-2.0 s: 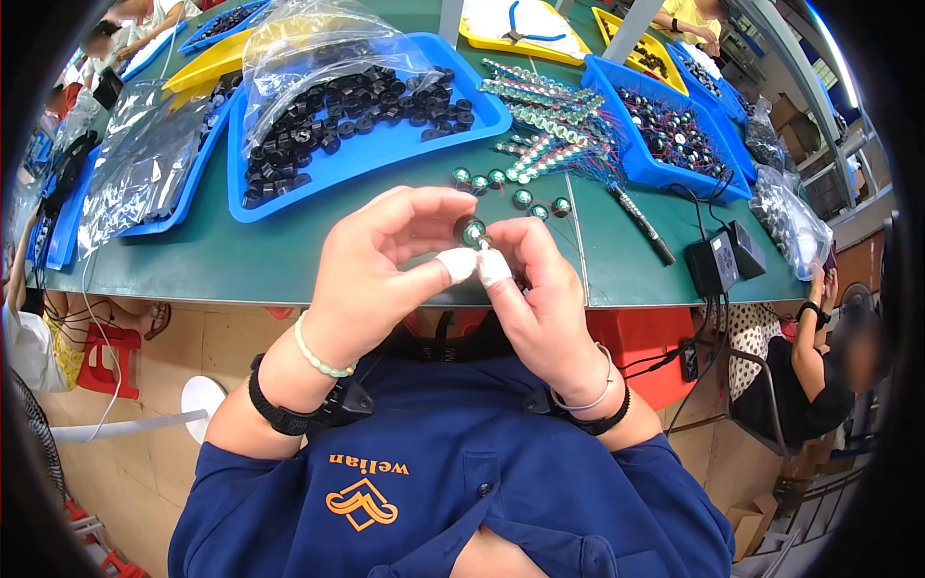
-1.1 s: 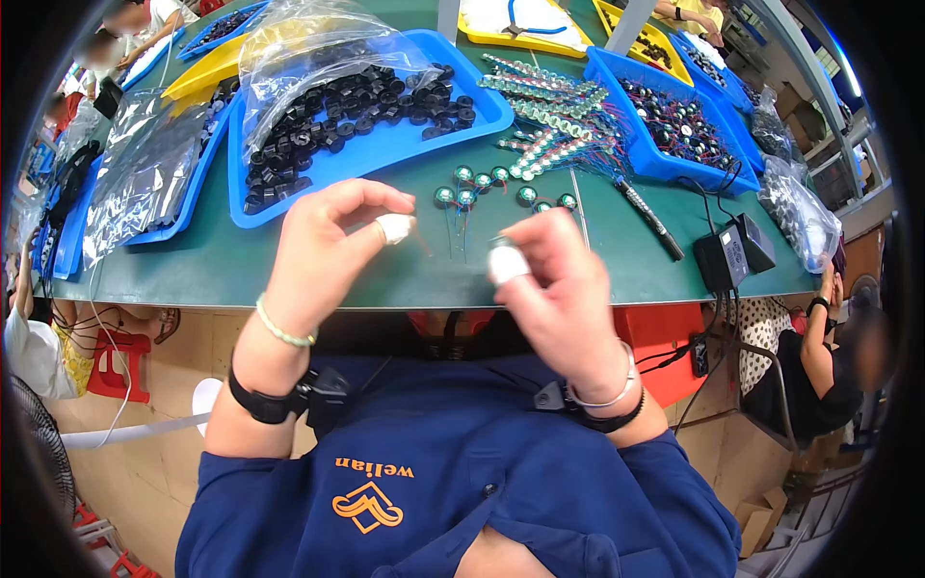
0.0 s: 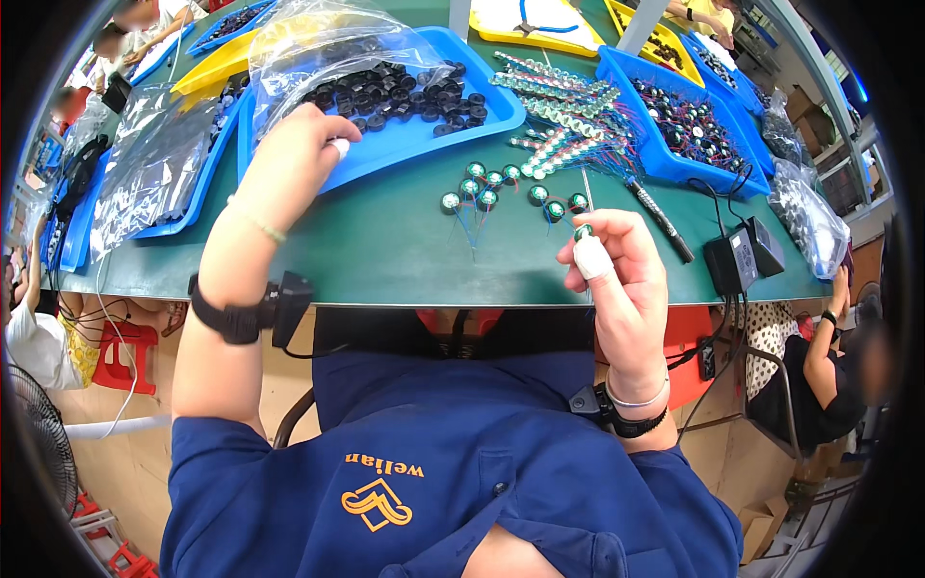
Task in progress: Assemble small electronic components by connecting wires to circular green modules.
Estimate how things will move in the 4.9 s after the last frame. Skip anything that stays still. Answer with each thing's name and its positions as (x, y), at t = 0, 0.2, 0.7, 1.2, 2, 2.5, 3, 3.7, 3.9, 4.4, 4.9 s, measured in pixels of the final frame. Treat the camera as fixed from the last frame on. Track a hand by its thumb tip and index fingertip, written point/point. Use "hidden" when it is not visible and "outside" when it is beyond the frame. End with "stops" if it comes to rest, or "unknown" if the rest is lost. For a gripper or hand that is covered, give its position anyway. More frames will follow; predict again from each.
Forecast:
strip of green wired modules: (584, 234) (561, 234) (506, 228) (482, 223) (472, 244) (585, 214) (597, 226) (550, 230) (556, 225) (490, 227) (494, 235)
round black cap with green module: hidden (405, 190) (459, 215) (467, 220) (464, 235) (466, 220) (469, 208) stops
round black cap with green module: hidden hidden hidden hidden hidden hidden hidden hidden (357, 119) (472, 220) (477, 232)
left hand: (339, 147)/(348, 138) (404, 208)/(412, 177) (441, 215)/(468, 183) (443, 223)/(462, 191) (450, 239)/(458, 222) (388, 220)/(397, 206) (398, 166)/(406, 146) (343, 157)/(349, 143) (357, 147)/(363, 122) (460, 250)/(475, 199) (456, 259)/(476, 213)
right hand: (582, 248)/(579, 221) (550, 256)/(554, 222) (505, 259)/(511, 227) (493, 256)/(491, 220) (468, 260)/(486, 244) (579, 230)/(594, 213) (593, 238)/(604, 217) (549, 252)/(556, 221) (553, 249)/(555, 212) (506, 255)/(495, 220) (504, 262)/(495, 229)

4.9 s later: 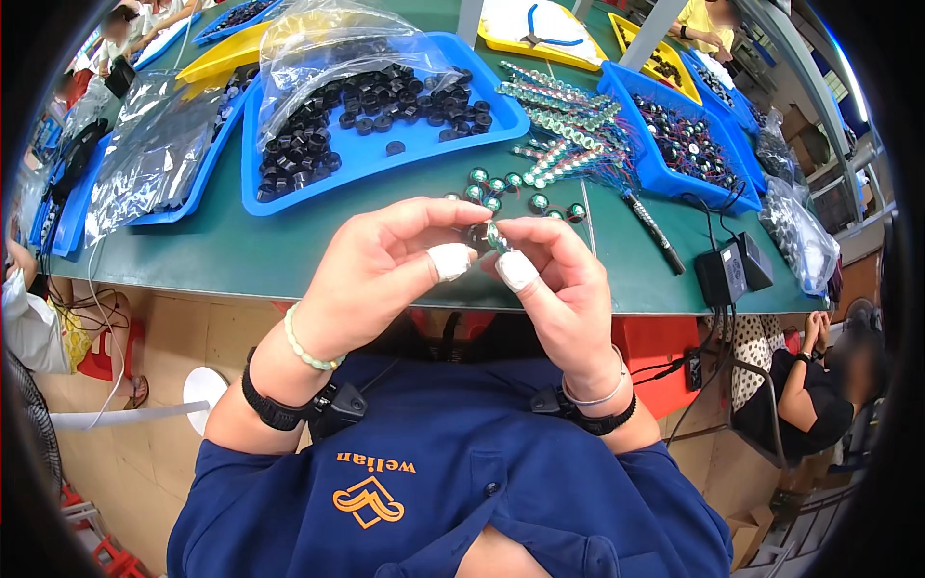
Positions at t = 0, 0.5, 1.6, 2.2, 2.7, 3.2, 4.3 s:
strip of green wired modules: (497, 240) (492, 256) (571, 252) (576, 236) (513, 239) (507, 250) (469, 247)
round black cap with green module: (480, 236) (478, 244) (432, 206) stops
left hand: (460, 261)/(480, 217) (470, 267)/(488, 225) (418, 189)/(426, 175) (375, 153)/(383, 143) (454, 229)/(477, 206) (462, 239)/(489, 219) (444, 244)/(470, 215)
right hand: (506, 266)/(498, 234) (503, 271)/(500, 240) (570, 261)/(581, 246) (565, 253)/(577, 225) (532, 260)/(520, 227) (531, 255)/(514, 234) (473, 265)/(488, 249)

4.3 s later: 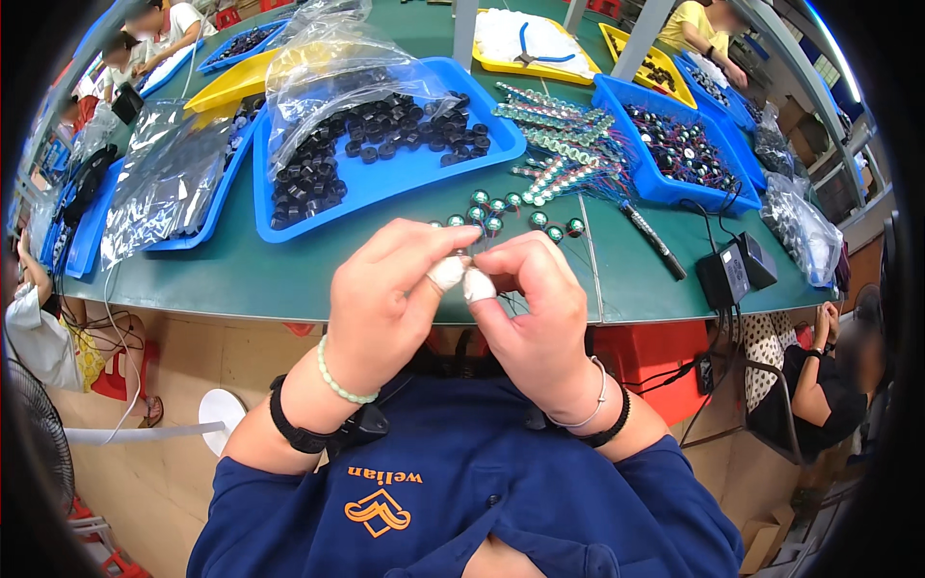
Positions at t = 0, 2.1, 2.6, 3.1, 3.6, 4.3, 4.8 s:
strip of green wired modules: (470, 266) (562, 240) (507, 249) (498, 265) (493, 272) (495, 268) (488, 266)
round black cap with green module: (464, 259) (417, 234) stops
round black cap with green module: hidden hidden (442, 223) (482, 262) (484, 270) (482, 266) (477, 260)
left hand: (447, 264)/(469, 236) (320, 186)/(339, 161) (430, 236)/(451, 193) (468, 287)/(487, 241) (466, 294)/(485, 247) (462, 293)/(486, 248) (460, 288)/(479, 243)
right hand: (475, 282)/(487, 267) (570, 252)/(570, 235) (527, 261)/(524, 235) (515, 273)/(508, 254) (509, 277)/(505, 262) (511, 273)/(504, 259) (495, 278)/(500, 263)

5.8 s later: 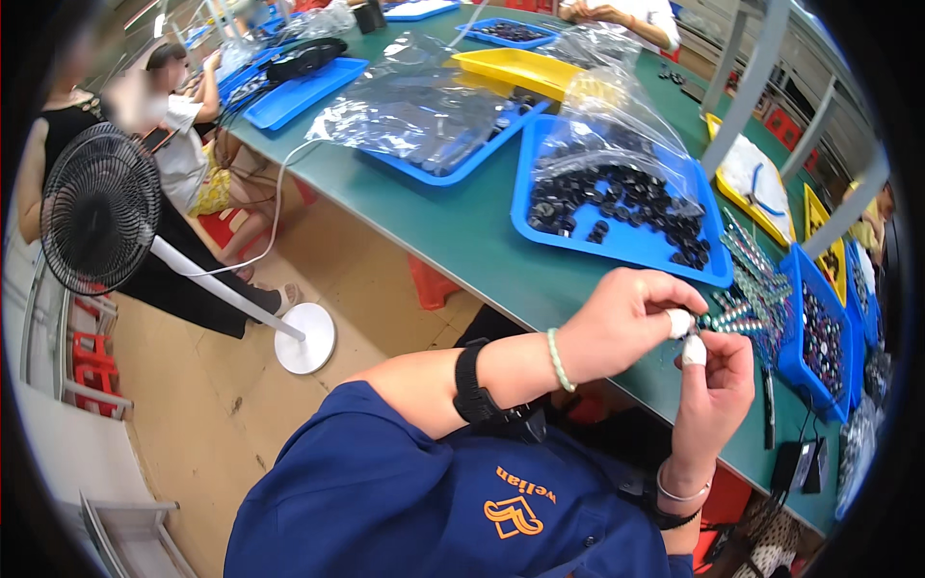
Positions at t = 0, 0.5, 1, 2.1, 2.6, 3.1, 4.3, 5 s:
strip of green wired modules: (694, 334) (697, 339) hidden (690, 351) (719, 362) (711, 355) (714, 364) (683, 364)
round black cap with green module: hidden hidden hidden (686, 341) (618, 291) (634, 303) stops
round black cap with green module: hidden hidden hidden hidden hidden hidden (584, 216) (677, 353)
left hand: (676, 327)/(701, 317) (679, 337)/(702, 327) (665, 334)/(690, 333) (670, 335)/(688, 326) (610, 289)/(620, 280) (621, 296)/(630, 290) (581, 227)/(589, 213) (665, 374)/(691, 339)
right hand: (691, 351)/(702, 342) (699, 350)/(706, 341) (688, 341)/(690, 338) (693, 354)/(697, 354) (729, 365)/(726, 355) (718, 367)/(716, 344) (718, 372)/(719, 355) (692, 371)/(691, 360)

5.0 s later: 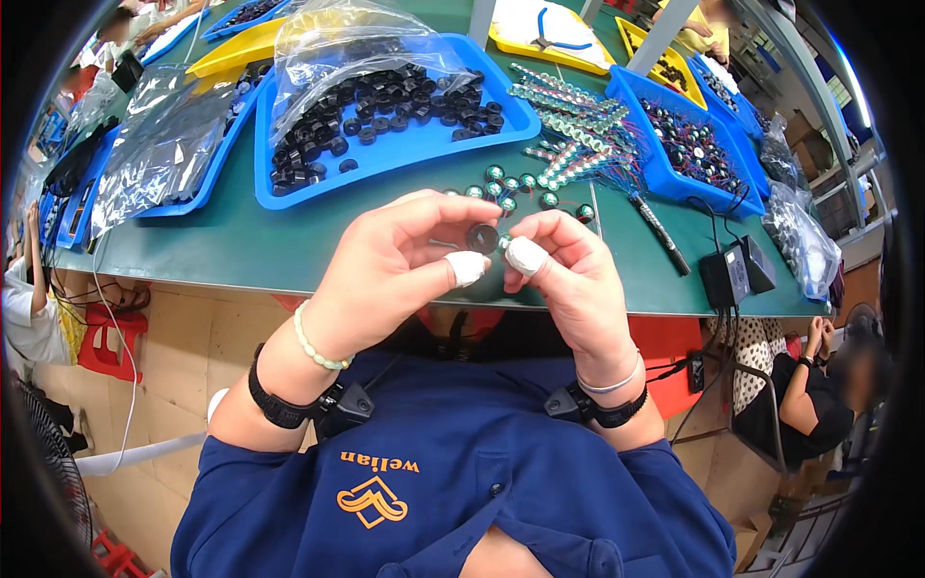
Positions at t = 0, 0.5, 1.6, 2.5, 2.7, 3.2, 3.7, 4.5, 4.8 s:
black marker pen: (659, 234) (659, 234) (659, 234) (659, 234) (644, 205) (702, 218) (630, 175) (638, 191) (629, 145)
round black cap with green module: (483, 238) (495, 257) (502, 253) (465, 256) (349, 238) (366, 228) (373, 233) stops
left hand: (478, 269)/(494, 213) (478, 281)/(502, 240) (485, 279)/(505, 237) (438, 252)/(464, 225) (342, 240)/(359, 220) (359, 232)/(372, 218) (359, 235)/(369, 225) stops
right hand: (520, 247)/(515, 235) (521, 263)/(517, 265) (521, 260)/(522, 263) (491, 271)/(500, 254) (655, 223)/(659, 208) (699, 196)/(695, 211) (624, 139)/(630, 184) (651, 147)/(652, 190) (615, 115)/(619, 158)

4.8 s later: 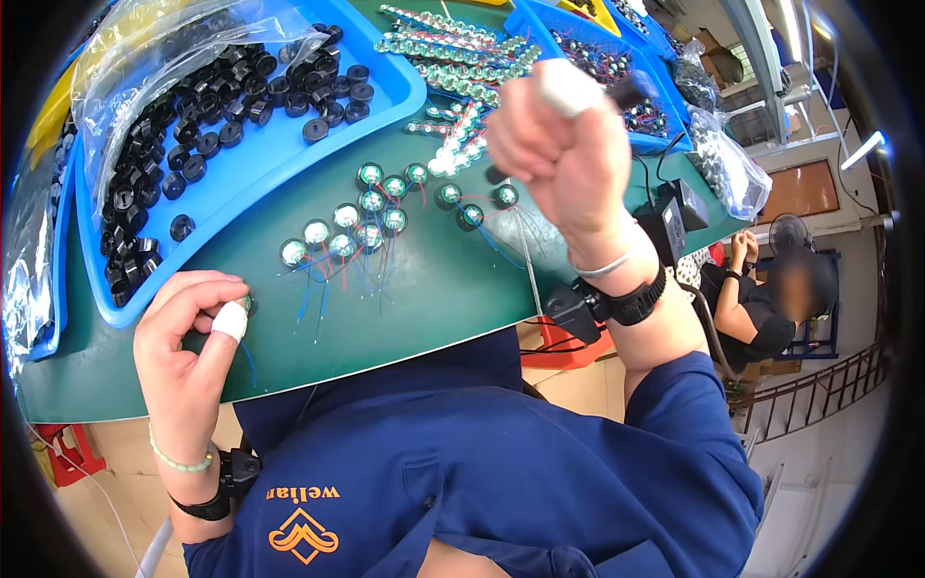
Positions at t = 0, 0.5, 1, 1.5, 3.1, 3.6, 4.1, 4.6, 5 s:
black marker pen: (575, 127) (503, 151) (541, 171) (518, 208) (442, 115) (442, 125) (412, 114) (414, 114) (402, 132)
right hand: (553, 82)/(555, 141) (450, 118)/(466, 156) (524, 118)/(539, 184) (470, 204)/(463, 219) (396, 70)/(420, 126) (409, 89)/(418, 137) (353, 102)/(378, 135) (363, 64)/(385, 128) (346, 108)/(356, 147)

